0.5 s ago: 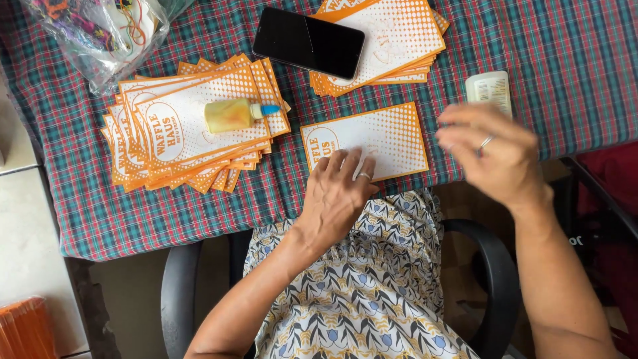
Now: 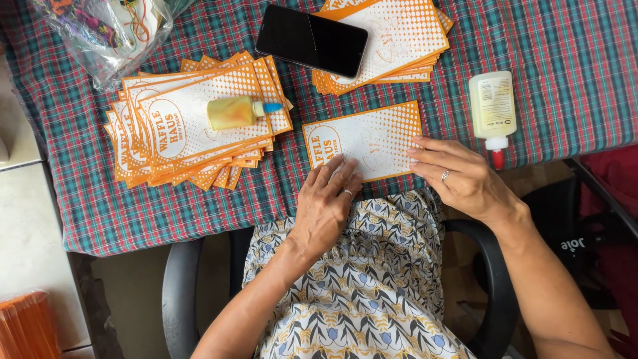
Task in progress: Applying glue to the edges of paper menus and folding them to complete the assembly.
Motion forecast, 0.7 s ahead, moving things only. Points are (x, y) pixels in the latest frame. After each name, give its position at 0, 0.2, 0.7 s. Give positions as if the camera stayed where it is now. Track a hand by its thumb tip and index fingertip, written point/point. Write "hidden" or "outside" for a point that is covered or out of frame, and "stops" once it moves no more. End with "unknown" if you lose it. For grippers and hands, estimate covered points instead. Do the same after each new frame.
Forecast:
left hand: (357, 185)/(359, 179) (360, 183)/(359, 179) (390, 160)/(383, 123)
right hand: (419, 168)/(411, 168) (411, 161)/(405, 150) (402, 173)/(395, 112)

